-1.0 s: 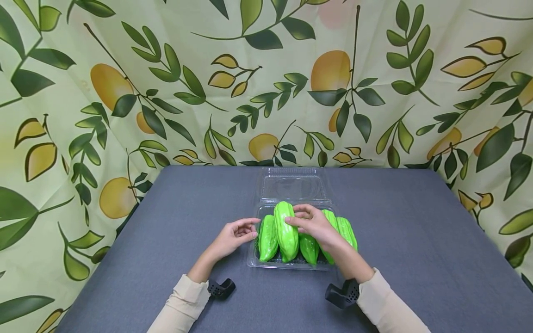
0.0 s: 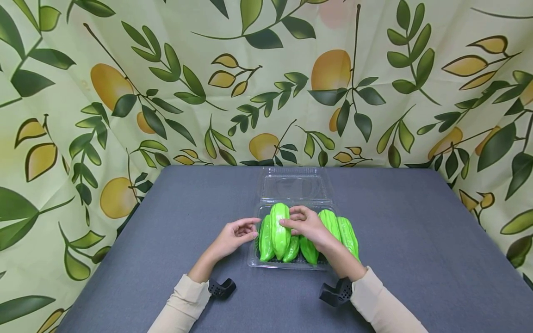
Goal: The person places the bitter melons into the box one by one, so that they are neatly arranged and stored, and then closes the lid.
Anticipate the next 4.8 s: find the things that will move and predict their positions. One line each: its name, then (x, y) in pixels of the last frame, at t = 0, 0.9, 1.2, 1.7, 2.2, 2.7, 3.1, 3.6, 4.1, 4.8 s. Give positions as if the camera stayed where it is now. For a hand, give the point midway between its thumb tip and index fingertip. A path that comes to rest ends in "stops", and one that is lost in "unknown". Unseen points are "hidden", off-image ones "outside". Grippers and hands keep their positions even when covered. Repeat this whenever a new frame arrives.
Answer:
right hand: (287, 218) (287, 218) (288, 218) (294, 217) (300, 217) (306, 218) (312, 218) (324, 215) (334, 210) (346, 206)

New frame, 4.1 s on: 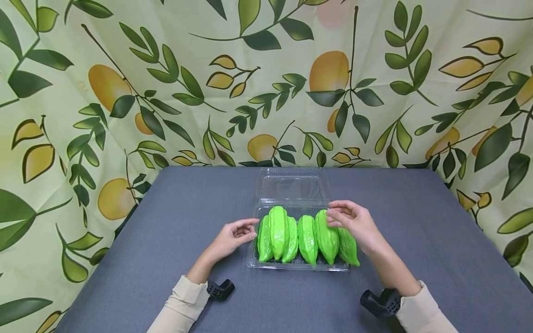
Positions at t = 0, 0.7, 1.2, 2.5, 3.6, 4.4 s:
right hand: (332, 210) (345, 207) (351, 207) (352, 222) (351, 223) (358, 221)

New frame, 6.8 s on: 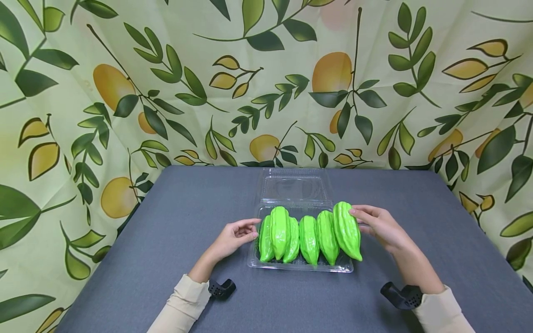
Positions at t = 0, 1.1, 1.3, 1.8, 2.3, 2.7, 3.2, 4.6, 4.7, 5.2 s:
green bitter melon: (346, 231) (334, 229) (331, 229) (324, 230) (317, 230) (313, 229) (309, 230) (300, 228) stops
right hand: (353, 210) (341, 208) (338, 208) (330, 210) (324, 208) (320, 209) (316, 209) (307, 214) (307, 214) (312, 214)

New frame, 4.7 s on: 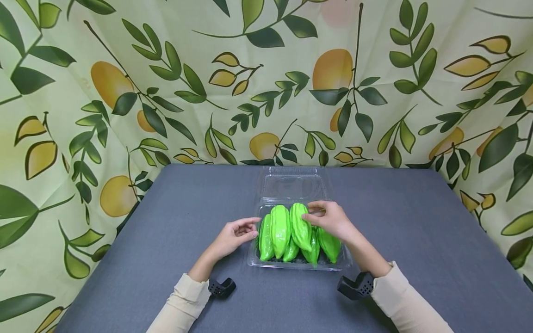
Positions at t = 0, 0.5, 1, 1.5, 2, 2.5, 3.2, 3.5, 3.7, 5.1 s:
clear plastic clamshell box: (298, 221) (298, 221) (298, 221) (298, 221) (298, 221) (298, 221) (299, 221) (299, 219) (299, 217) (299, 208)
left hand: (260, 229) (261, 229) (258, 221) (255, 205) (257, 194) (260, 192) stops
right hand: (308, 213) (313, 213) (330, 199) (340, 194) (340, 194) (337, 194) (337, 194) (337, 193) stops

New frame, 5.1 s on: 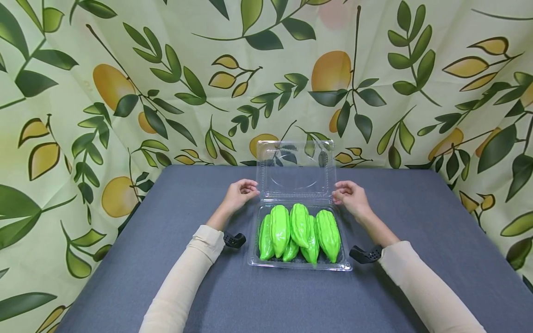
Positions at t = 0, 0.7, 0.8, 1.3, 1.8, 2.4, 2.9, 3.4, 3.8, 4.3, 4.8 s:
clear plastic clamshell box: (297, 208) (298, 207) (298, 206) (299, 202) (301, 201) (301, 205) (302, 208) (303, 212) (302, 218) (304, 216) (303, 211)
left hand: (259, 190) (259, 187) (259, 185) (259, 180) (259, 177) (257, 169) (257, 176) (257, 184) (256, 194) (257, 203) (258, 209)
right hand: (339, 190) (340, 181) (341, 181) (343, 179) (344, 181) (345, 185) (348, 186) (355, 186) (356, 197) (357, 206) (354, 213)

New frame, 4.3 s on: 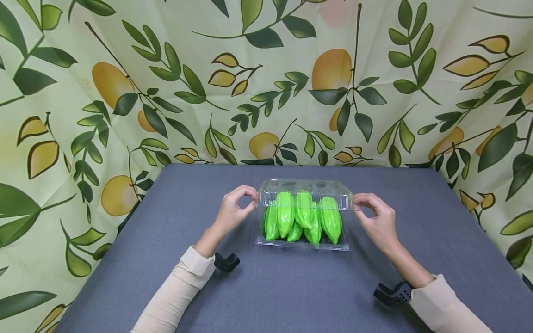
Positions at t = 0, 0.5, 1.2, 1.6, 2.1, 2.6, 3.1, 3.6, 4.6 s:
left hand: (257, 202) (258, 208) (255, 212) (260, 216) (261, 219) (261, 222) (260, 223) (263, 233) (263, 233)
right hand: (357, 205) (354, 212) (358, 217) (355, 222) (353, 229) (353, 233) (351, 232) stops

